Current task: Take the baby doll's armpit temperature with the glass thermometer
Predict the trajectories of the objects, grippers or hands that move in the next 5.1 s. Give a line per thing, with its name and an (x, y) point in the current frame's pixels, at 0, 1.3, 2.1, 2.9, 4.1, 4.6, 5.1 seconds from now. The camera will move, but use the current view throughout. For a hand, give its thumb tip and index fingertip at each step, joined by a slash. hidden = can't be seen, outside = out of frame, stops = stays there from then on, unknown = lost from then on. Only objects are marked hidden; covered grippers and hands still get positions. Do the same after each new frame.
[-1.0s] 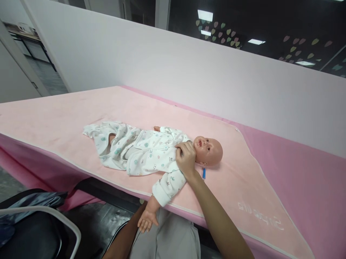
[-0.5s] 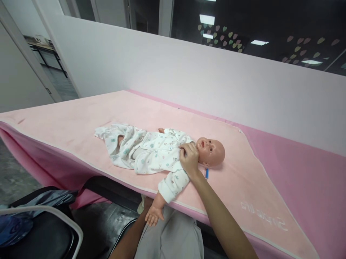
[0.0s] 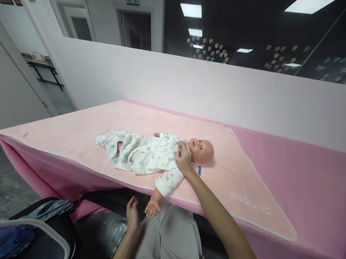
left hand: (141, 202)/(139, 199) (180, 146)/(181, 146) (179, 146)/(181, 145) (180, 147)/(181, 145) (176, 148)/(182, 145) (178, 148)/(179, 146) (176, 146)/(177, 145)

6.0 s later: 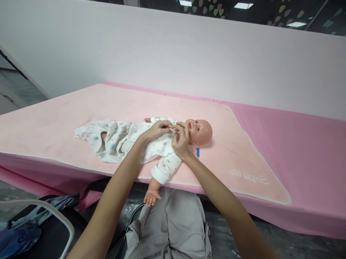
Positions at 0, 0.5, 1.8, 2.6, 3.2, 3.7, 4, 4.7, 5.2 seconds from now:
glass thermometer: (174, 130) (173, 130) (163, 133) (163, 133) (162, 133) (161, 134) (161, 134) (164, 136) (154, 137)
left hand: (173, 132)/(173, 132) (169, 130)/(173, 131) (161, 136)/(163, 133) (157, 134)/(160, 133) (158, 134)/(159, 134) (160, 139)/(162, 134) (161, 138)/(163, 134) (162, 138)/(162, 135) (143, 141)/(146, 140)
right hand: (178, 133)/(172, 127) (176, 134)/(170, 127) (165, 134)/(165, 133) (165, 134)/(165, 134) stops

